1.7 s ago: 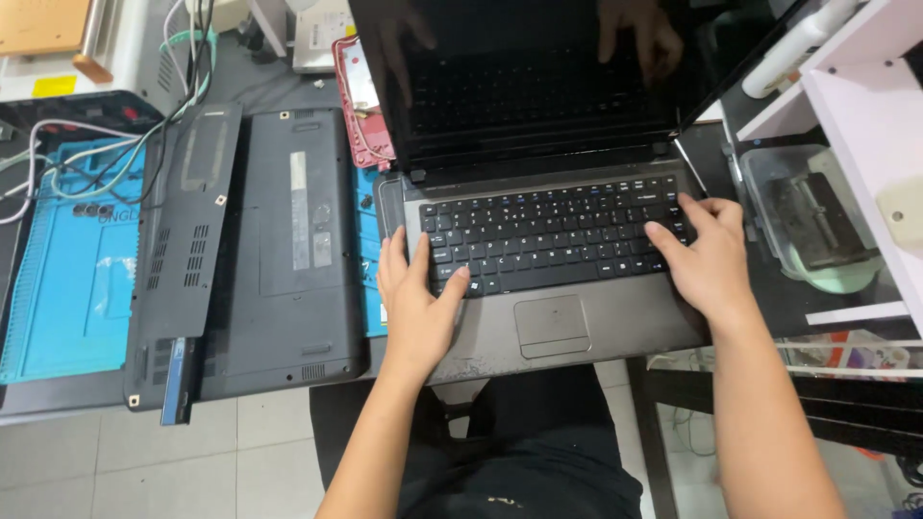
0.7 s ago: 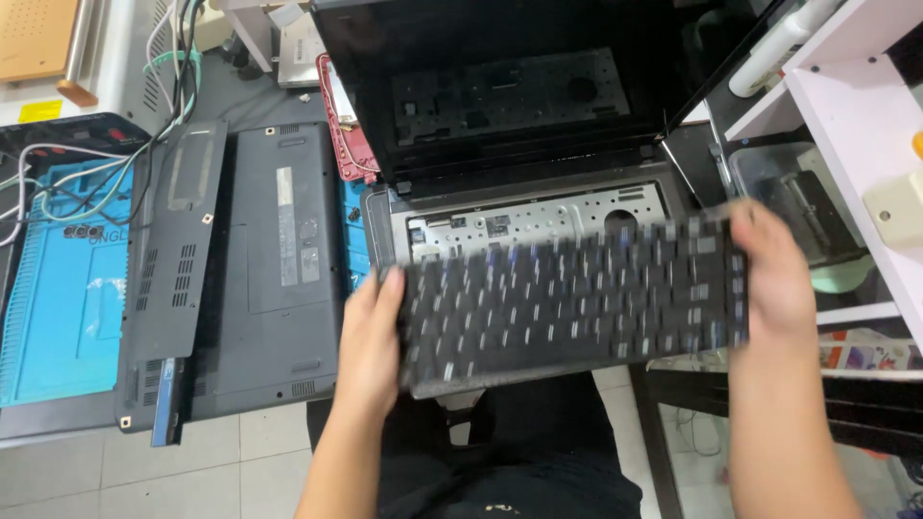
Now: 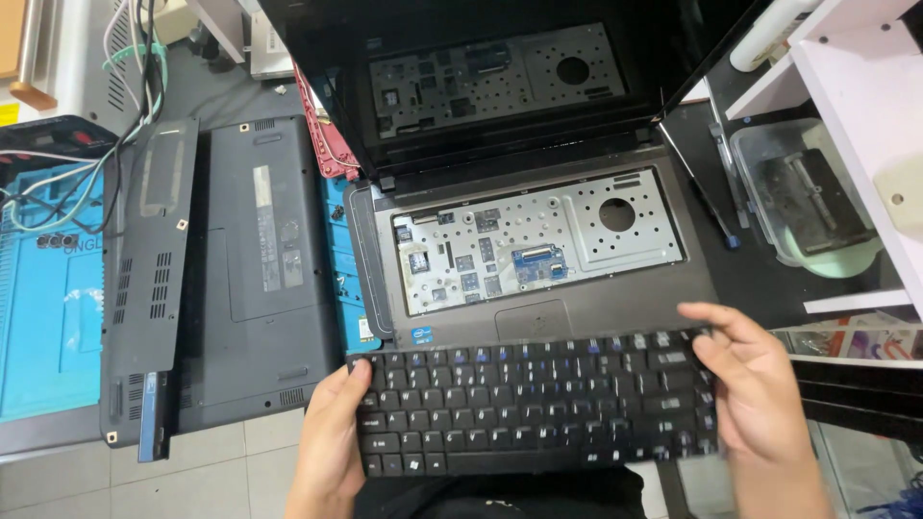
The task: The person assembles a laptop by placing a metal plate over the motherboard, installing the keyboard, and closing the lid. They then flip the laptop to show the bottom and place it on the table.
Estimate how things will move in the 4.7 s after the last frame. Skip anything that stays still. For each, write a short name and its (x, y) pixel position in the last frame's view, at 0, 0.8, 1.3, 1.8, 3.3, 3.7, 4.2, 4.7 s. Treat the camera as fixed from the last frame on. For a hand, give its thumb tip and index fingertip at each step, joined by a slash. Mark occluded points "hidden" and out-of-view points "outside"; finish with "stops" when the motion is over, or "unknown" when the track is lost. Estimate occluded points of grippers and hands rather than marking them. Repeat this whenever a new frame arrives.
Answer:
black laptop keyboard: (534, 405) (539, 247) (533, 224) (530, 225) (531, 239) stops
left hand: (360, 364)/(391, 366) (385, 271)/(377, 249) (427, 294)/(444, 260) (441, 285)/(456, 247) (423, 310)/(431, 268) (408, 298)/(388, 253) (417, 296)/(391, 246) (419, 295)/(395, 245)
right hand: (706, 342)/(696, 315) (632, 252)/(606, 232) (616, 245)/(590, 221) (606, 258)/(587, 226) (580, 286)/(580, 271) (647, 231)/(680, 200) (631, 233)/(667, 200) (623, 238)/(661, 198)

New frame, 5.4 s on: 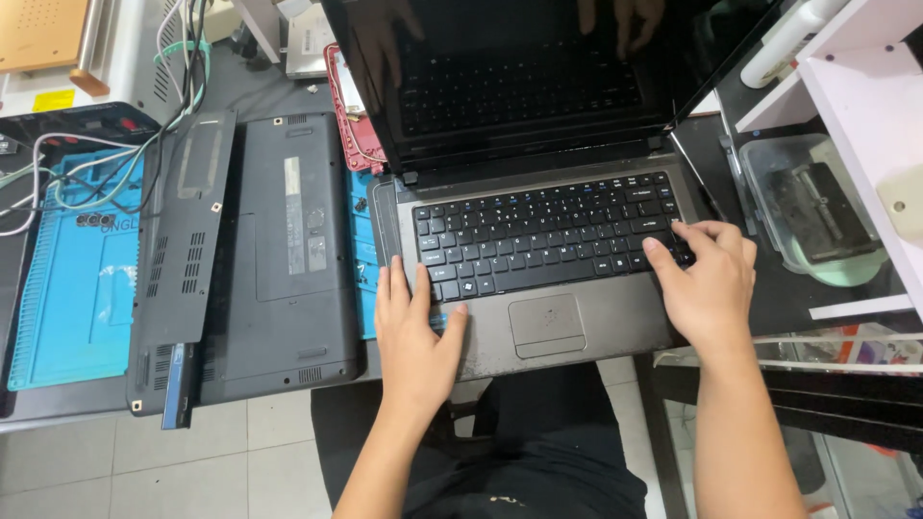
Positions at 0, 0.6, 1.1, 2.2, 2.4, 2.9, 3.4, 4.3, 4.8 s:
black laptop keyboard: (548, 236) (544, 237) (543, 237) (547, 234) (548, 233) (551, 237) (577, 272) (591, 242) (582, 242)
left hand: (460, 309)/(417, 267) (434, 291)/(419, 268) (440, 304)/(418, 272) (504, 303)/(500, 264) (485, 296)/(496, 271) (488, 300)/(501, 274) (386, 342)/(420, 303) (471, 337)/(472, 311) (471, 346)/(469, 317)
right hand: (648, 249)/(676, 230) (673, 233)/(699, 210) (673, 240)/(692, 216) (622, 186)/(651, 182) (623, 188)/(652, 183) (582, 272)/(562, 246) (633, 293)/(610, 280) (554, 354)/(540, 355) (557, 344)/(538, 347)

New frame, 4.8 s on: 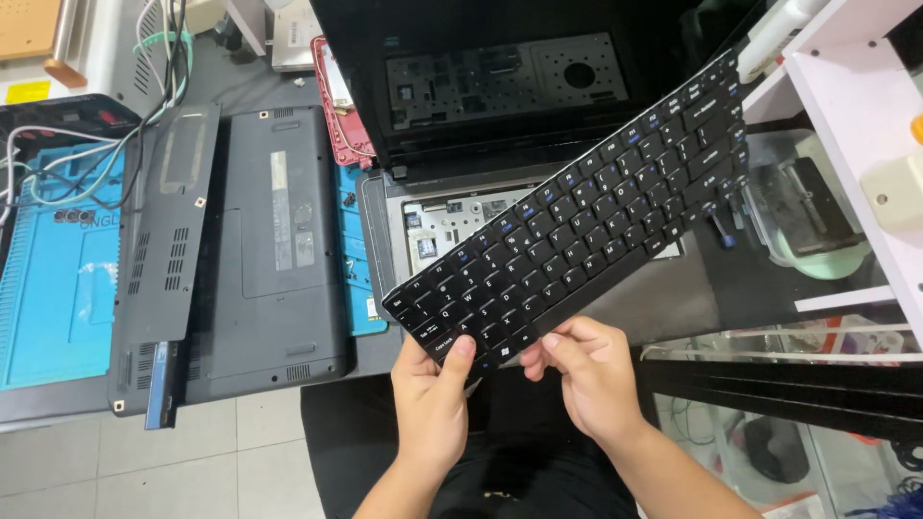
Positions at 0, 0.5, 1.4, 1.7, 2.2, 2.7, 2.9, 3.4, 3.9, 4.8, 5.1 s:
black laptop keyboard: (574, 234) (537, 226) (537, 206) (556, 198) (543, 212) (536, 211) (534, 209) (534, 209) (537, 221) stops
left hand: (464, 340)/(462, 311) (456, 324)/(448, 293) (437, 305)/(435, 282) (415, 244)/(415, 217) (432, 246)/(401, 192) (429, 243)/(385, 169) (429, 244)/(388, 172) (425, 243)/(386, 169) (424, 252)/(394, 190) (420, 234)/(413, 193) (427, 235)/(415, 196)
right hand: (550, 337)/(532, 339) (534, 322)/(523, 333) (544, 323)/(519, 330) (762, 193)/(882, 149) (668, 190)/(690, 142) (656, 190)/(666, 129) (656, 191)/(668, 132) (657, 184)/(671, 124) (651, 202)/(658, 150) (619, 204)/(644, 161) (619, 205)/(642, 164)

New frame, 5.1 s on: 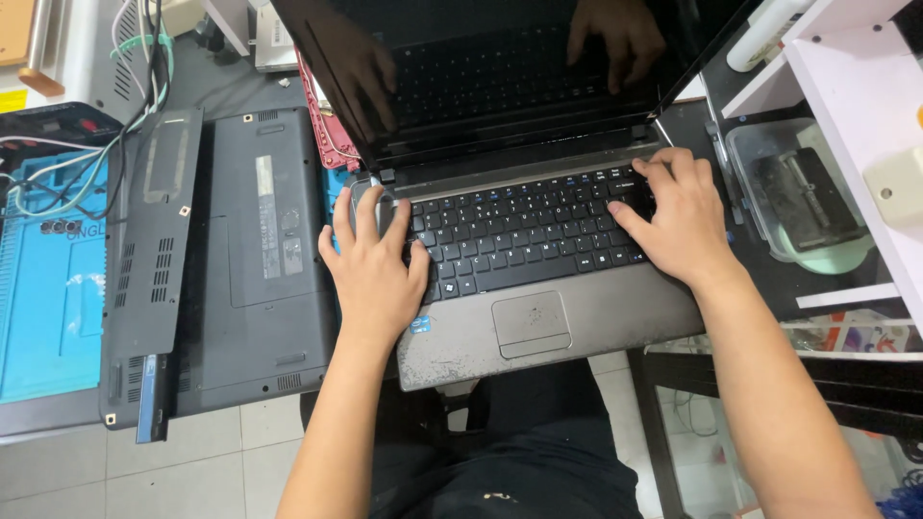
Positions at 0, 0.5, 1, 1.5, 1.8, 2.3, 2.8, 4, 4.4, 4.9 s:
black laptop keyboard: (534, 234) (533, 234) (528, 236) (526, 228) (521, 219) (506, 213) (504, 213) (519, 215) (522, 212) (529, 220)
left hand: (418, 245)/(404, 205) (428, 260)/(404, 223) (437, 263)/(433, 200) (464, 265)/(427, 216) (456, 267)/(428, 221) (452, 271)/(428, 217) (453, 270)/(435, 220) (545, 274)/(520, 208) (572, 274)/(556, 210) (582, 275)/(561, 207)
right hand: (616, 210)/(639, 167) (617, 211)/(631, 173) (617, 211)/(628, 180) (473, 261)/(453, 219) (465, 266)/(449, 222) (461, 267)/(455, 226) (461, 266)/(456, 228) (561, 240)/(560, 202) (589, 239)/(591, 201) (606, 232)/(619, 186)

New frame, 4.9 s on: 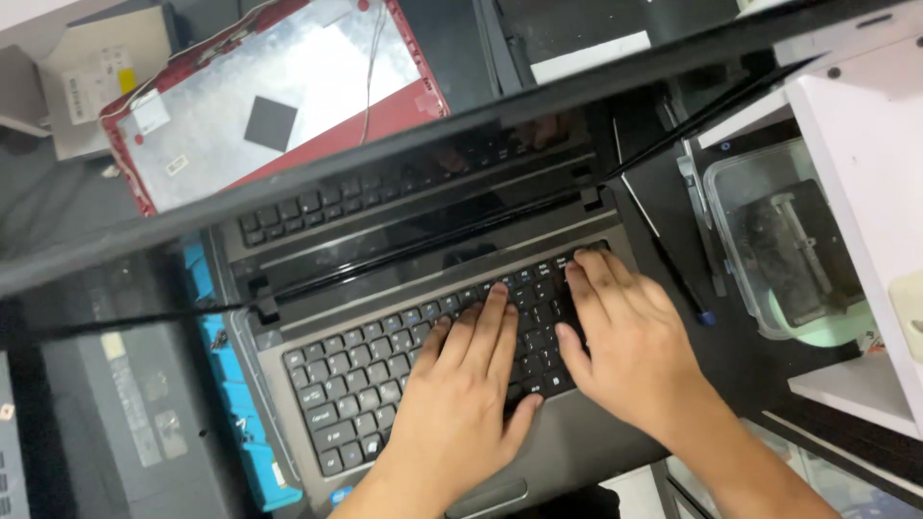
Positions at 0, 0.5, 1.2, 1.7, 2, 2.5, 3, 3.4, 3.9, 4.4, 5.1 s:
black laptop keyboard: (459, 358) (461, 360) (463, 364) (461, 376) (456, 381) (457, 399) stops
dark grey Acer laptop: (433, 252) (433, 252) (433, 252) (433, 252) (433, 252) (433, 252) (433, 252) (433, 252) (433, 252) (432, 198) (425, 188)
left hand: (536, 399)/(502, 308) (520, 405)/(489, 318) (526, 417)/(486, 318) (488, 461)/(451, 367) (416, 466)/(353, 388) outside/(432, 439) outside outside (404, 518)/(398, 503) (371, 340)/(259, 303) (389, 338)/(271, 291)
right hand: (562, 328)/(573, 269) (538, 344)/(517, 297) (521, 339)/(485, 291) (522, 367)/(510, 308) (544, 395)/(561, 311) (452, 486)/(452, 399) (544, 476)/(549, 430) (532, 452)/(544, 422) (608, 408)/(672, 397) (549, 97)/(569, 22) (539, 101)/(555, 2)

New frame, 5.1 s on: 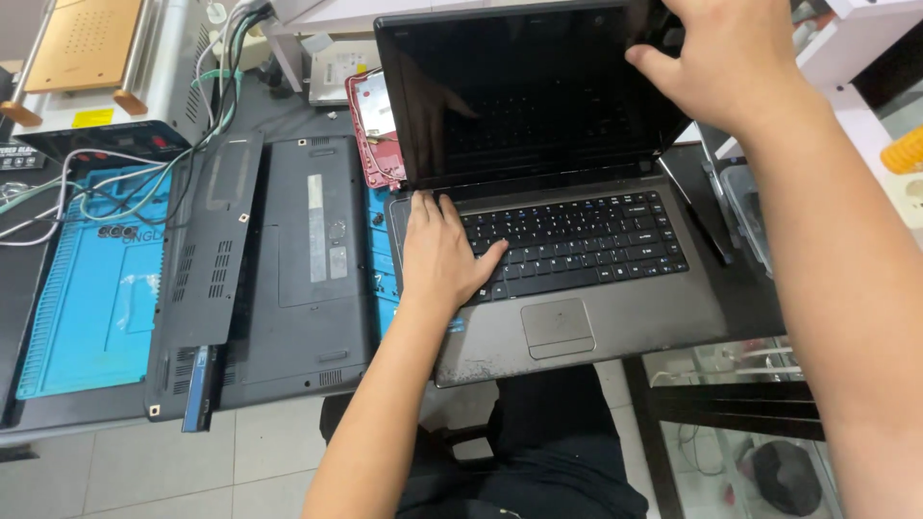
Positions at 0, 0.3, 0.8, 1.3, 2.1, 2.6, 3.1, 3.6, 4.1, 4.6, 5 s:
dark grey Acer laptop: (541, 161) (540, 171) (552, 186) (563, 198) (563, 235) (580, 260) (575, 272) (567, 282) stops
left hand: (503, 242)/(437, 195) (503, 242)/(433, 193) (506, 244)/(431, 195) (499, 246)/(435, 202) (499, 267)/(475, 230) (486, 275)/(476, 233) (447, 279)/(445, 248) (408, 262)/(425, 252) (408, 249)/(384, 253) (426, 269)/(409, 227) (427, 263)/(408, 221)
right hand: (642, 61)/(657, 14) (658, 94)/(679, 62) (673, 157)/(694, 138) (678, 171)/(699, 161) (677, 245)/(692, 212) (676, 297)/(681, 267) (664, 339)/(665, 315) (649, 368)/(643, 338) (645, 365)/(639, 339) (627, 379)/(631, 347) (646, 325)/(654, 296)

